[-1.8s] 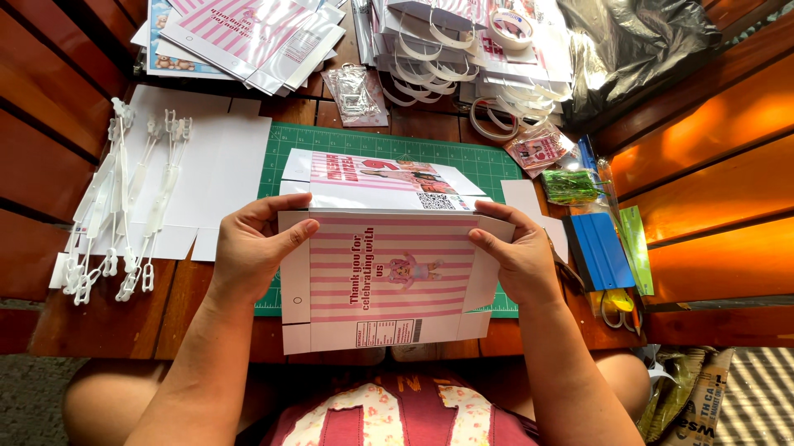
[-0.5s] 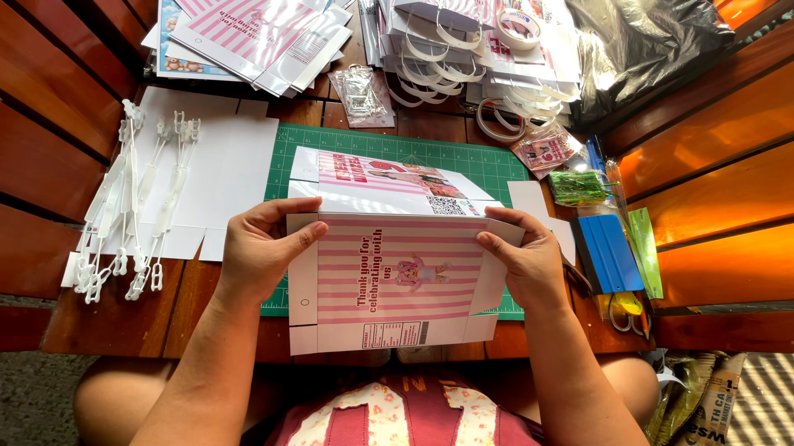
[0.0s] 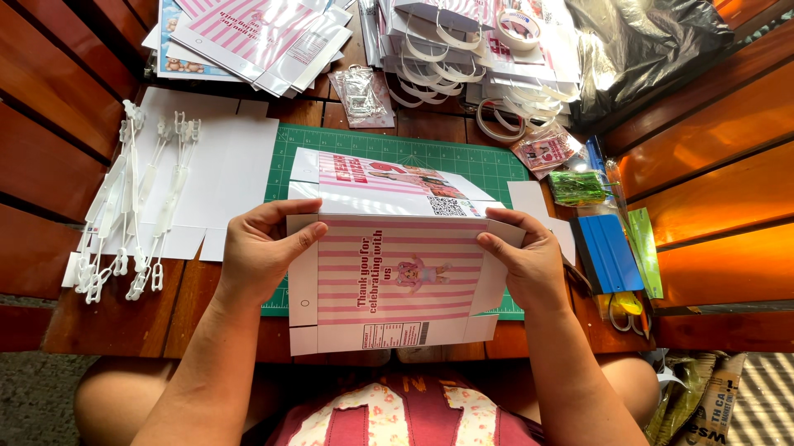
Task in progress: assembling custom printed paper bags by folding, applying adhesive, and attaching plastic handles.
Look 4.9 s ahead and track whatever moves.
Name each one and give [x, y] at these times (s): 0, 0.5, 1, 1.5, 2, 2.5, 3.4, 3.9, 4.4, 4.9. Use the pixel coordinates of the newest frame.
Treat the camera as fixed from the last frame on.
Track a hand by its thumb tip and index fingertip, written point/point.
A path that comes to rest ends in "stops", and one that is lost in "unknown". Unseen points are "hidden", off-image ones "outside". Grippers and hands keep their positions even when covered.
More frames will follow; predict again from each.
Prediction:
left hand: [326, 224]/[319, 204] [326, 226]/[318, 205] [325, 225]/[317, 204] [324, 226]/[318, 204] [323, 226]/[317, 206] [325, 227]/[318, 206] [324, 228]/[317, 207] [327, 229]/[321, 207] [332, 232]/[321, 185] [342, 222]/[306, 153]
right hand: [474, 235]/[488, 210] [473, 236]/[488, 210] [474, 236]/[488, 210] [476, 236]/[490, 209] [476, 237]/[490, 211] [475, 236]/[490, 211] [476, 238]/[492, 212] [479, 238]/[497, 211] [483, 244]/[493, 225] [484, 232]/[502, 192]

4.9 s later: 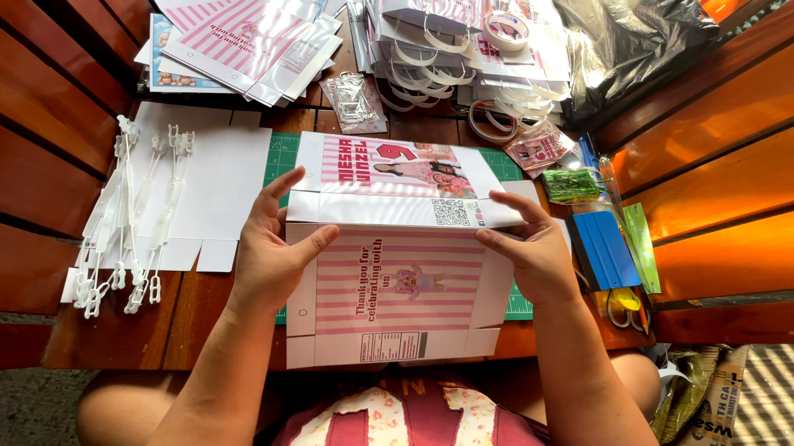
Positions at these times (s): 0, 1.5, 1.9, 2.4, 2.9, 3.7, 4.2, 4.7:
pink striped printed paper bag: [397, 248] [347, 232] stops
left hand: [334, 229]/[296, 162] [362, 273]/[363, 244] [373, 291]/[360, 233] [374, 289]/[356, 236] [375, 289]/[347, 220] [360, 271]/[347, 223] [358, 272]/[342, 221] [356, 268]/[346, 227]
right hand: [477, 234]/[494, 193] [383, 274]/[396, 255] [364, 255]/[391, 252] [338, 167]/[360, 172] [357, 222]/[380, 220] [374, 277]/[403, 267] [341, 171]/[363, 172] [371, 253]/[393, 251]

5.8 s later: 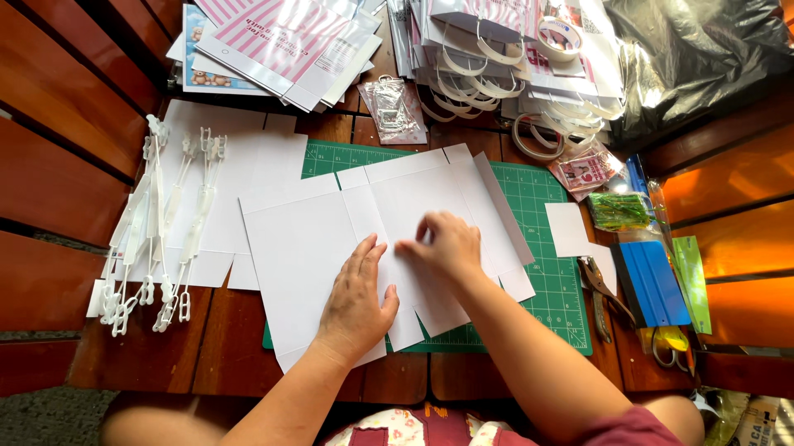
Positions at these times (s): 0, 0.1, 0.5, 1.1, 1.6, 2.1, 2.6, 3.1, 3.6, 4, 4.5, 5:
pink striped printed paper bag: [382, 249] [383, 251] [384, 251] [382, 250] [383, 249] [383, 255] [464, 247] [439, 289] [443, 291] [434, 297] [431, 295] [433, 303]
left hand: [389, 289]/[384, 247] [390, 289]/[383, 248] [390, 289]/[383, 247] [389, 288]/[385, 249] [380, 283]/[385, 267] [295, 300]/[277, 281] [339, 318]/[325, 293] [401, 217]/[358, 147] [397, 212]/[380, 159] [390, 227]/[376, 171] [389, 231]/[378, 171] [391, 242]/[386, 180]
right hand: [397, 245]/[421, 240] [387, 209]/[409, 208] [389, 226]/[417, 221] [383, 196]/[406, 195] [409, 287]/[435, 273] [509, 250]/[526, 234] [610, 177]/[588, 157] [547, 211]/[523, 210] [533, 225]/[530, 215] [387, 222]/[382, 221] [385, 218]/[382, 216] [390, 239]/[382, 227]

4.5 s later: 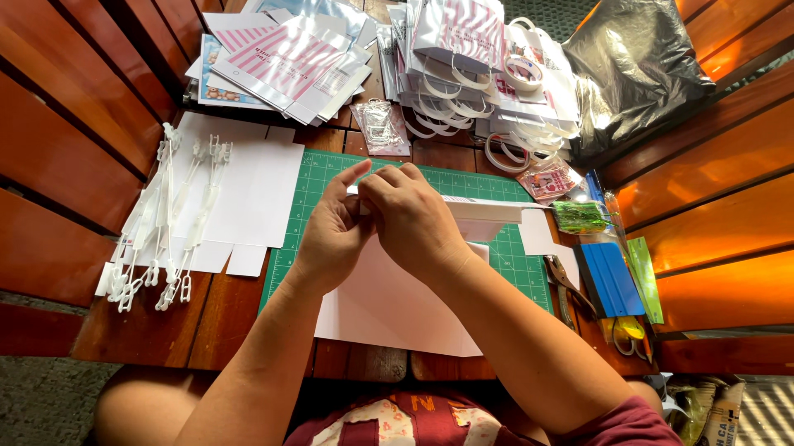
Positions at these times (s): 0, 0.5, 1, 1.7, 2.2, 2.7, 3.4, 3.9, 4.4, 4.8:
pink striped printed paper bag: [409, 273] [411, 278] [409, 278] [411, 278] [412, 279] [413, 269] [420, 266] [431, 263] stops
white tape backing strip: hidden hidden hidden hidden hidden [403, 216] [712, 293] outside [687, 399] [687, 399]
left hand: [375, 218]/[366, 166] [376, 226]/[372, 172] [377, 231]/[380, 181] [379, 225]/[385, 183] [373, 225]/[387, 197] [373, 228]/[378, 199] [368, 226]/[367, 198] [365, 220]/[363, 193] [367, 221]/[366, 194] [369, 216]/[369, 190]
right hand: [371, 204]/[368, 201] [375, 223]/[368, 211] [378, 226]/[366, 215] [371, 221]/[371, 212] [375, 212]/[372, 214] [418, 212]/[415, 213] [725, 319]/[736, 317] outside [734, 443]/[743, 431] [491, 366]/[499, 341]

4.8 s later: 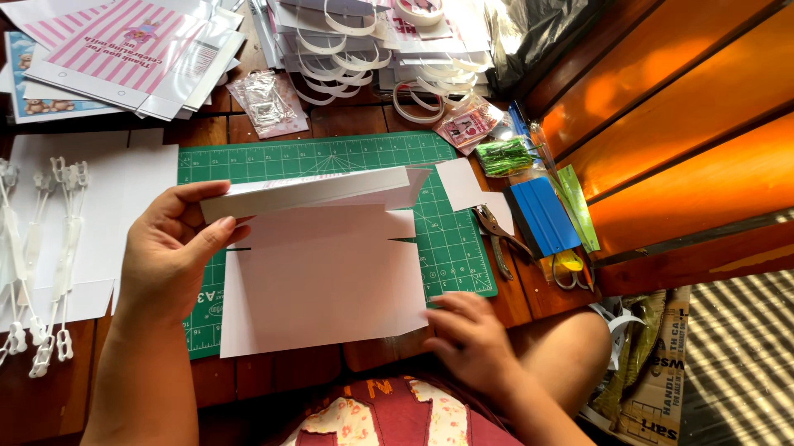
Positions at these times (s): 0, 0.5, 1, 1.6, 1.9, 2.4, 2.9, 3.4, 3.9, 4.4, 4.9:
pink striped printed paper bag: [323, 258] [315, 255] [319, 257] [330, 237] stops
left hand: [229, 221]/[224, 189] [229, 215]/[228, 184] [229, 218]/[226, 185] [244, 243]/[251, 209] [245, 251]/[252, 219] [231, 262]/[239, 209] [251, 252]/[237, 213] [255, 250]/[238, 216] [255, 252]/[240, 218] stops
right hand: [424, 340]/[427, 313] [393, 328]/[382, 320] [411, 303]/[398, 295] [424, 247]/[433, 205] [417, 234]/[426, 172] [414, 228]/[418, 188] [412, 224]/[418, 190] [414, 222]/[424, 190] stops

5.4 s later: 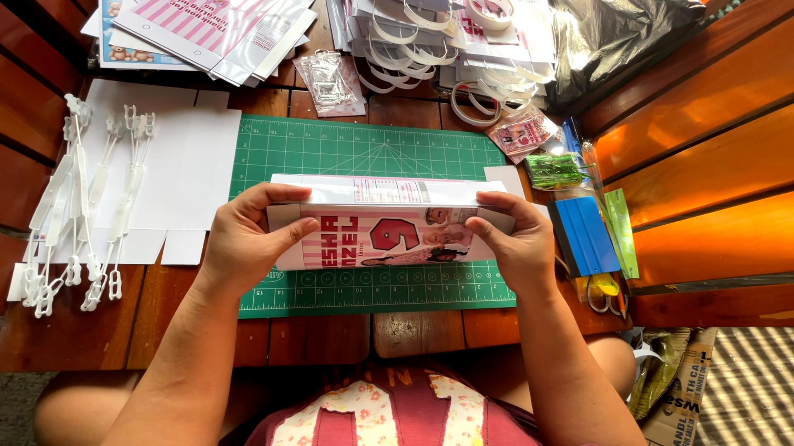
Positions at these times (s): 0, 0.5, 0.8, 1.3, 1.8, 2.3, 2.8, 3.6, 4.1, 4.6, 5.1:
pink striped printed paper bag: [387, 223] [387, 223] [387, 224] [387, 224] [386, 224] [387, 224] [387, 224] [386, 226] [389, 226] [390, 194] [369, 223]
left hand: [313, 226]/[306, 196] [312, 225]/[305, 195] [312, 226]/[307, 195] [313, 227]/[306, 195] [313, 227]/[306, 196] [315, 226]/[308, 201] [313, 225]/[308, 205] [315, 225]/[309, 207] [317, 246]/[308, 196] [293, 215]/[298, 220] [377, 231]/[363, 193]
right hand: [468, 221]/[482, 195] [468, 220]/[482, 195] [467, 220]/[481, 197] [467, 220]/[481, 196] [467, 220]/[481, 196] [468, 219]/[481, 195] [468, 219]/[481, 196] [469, 220]/[482, 199] [471, 246]/[478, 213] [443, 264]/[434, 268] [357, 279]/[349, 264]

